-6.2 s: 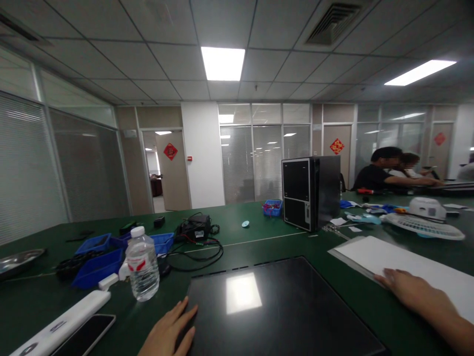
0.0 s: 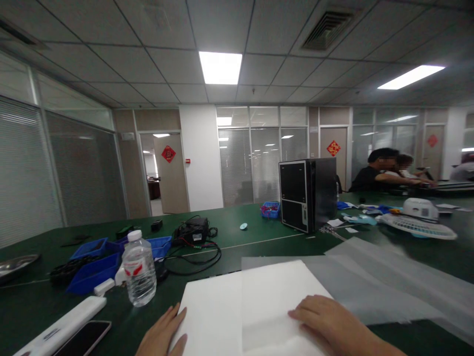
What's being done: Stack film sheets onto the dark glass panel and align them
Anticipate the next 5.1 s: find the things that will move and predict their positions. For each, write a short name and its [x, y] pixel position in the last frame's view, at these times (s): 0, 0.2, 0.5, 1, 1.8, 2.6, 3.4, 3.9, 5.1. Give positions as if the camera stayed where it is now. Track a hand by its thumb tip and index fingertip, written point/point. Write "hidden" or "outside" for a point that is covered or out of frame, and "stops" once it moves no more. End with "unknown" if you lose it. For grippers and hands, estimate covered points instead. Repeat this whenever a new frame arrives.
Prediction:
translucent film sheet: [330, 297] [299, 296] [283, 303] [260, 311] [261, 311] [261, 311] hidden hidden hidden
translucent film sheet: [418, 282] [418, 282] [418, 282] [418, 282] [418, 282] [391, 296] [277, 309] [263, 311] [262, 310]
right hand: [305, 328]/[290, 318] [302, 334]/[287, 314] [318, 296]/[315, 296] [309, 311]/[305, 317] [343, 273]/[337, 259] [329, 285]/[329, 290] [314, 297]/[306, 292] [312, 314]/[302, 305] [310, 321]/[298, 302]

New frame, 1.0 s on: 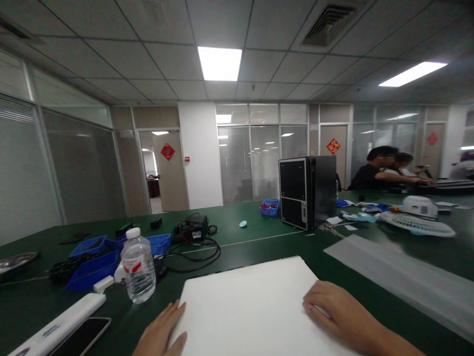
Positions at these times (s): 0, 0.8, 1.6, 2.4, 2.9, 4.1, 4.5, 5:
translucent film sheet: [409, 277] [409, 277] [391, 293] [276, 306] [262, 308] stops
right hand: [308, 307]/[304, 313] [342, 270]/[337, 257] [328, 282]/[329, 286] [314, 294]/[305, 289] [311, 310]/[302, 302] [309, 318]/[297, 299] [309, 311]/[300, 294] [328, 279]/[316, 270]

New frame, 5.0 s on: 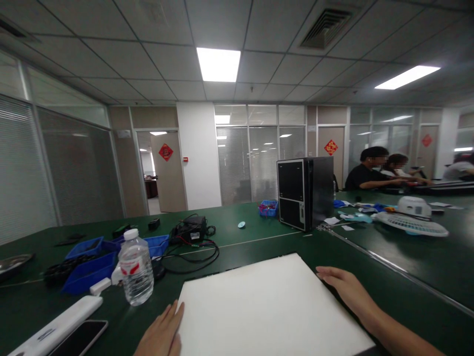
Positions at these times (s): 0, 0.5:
opaque white sheet: [258, 307] [258, 297]
translucent film sheet: [258, 307] [258, 297]
right hand: [324, 279]/[313, 270] [326, 281]/[326, 277]

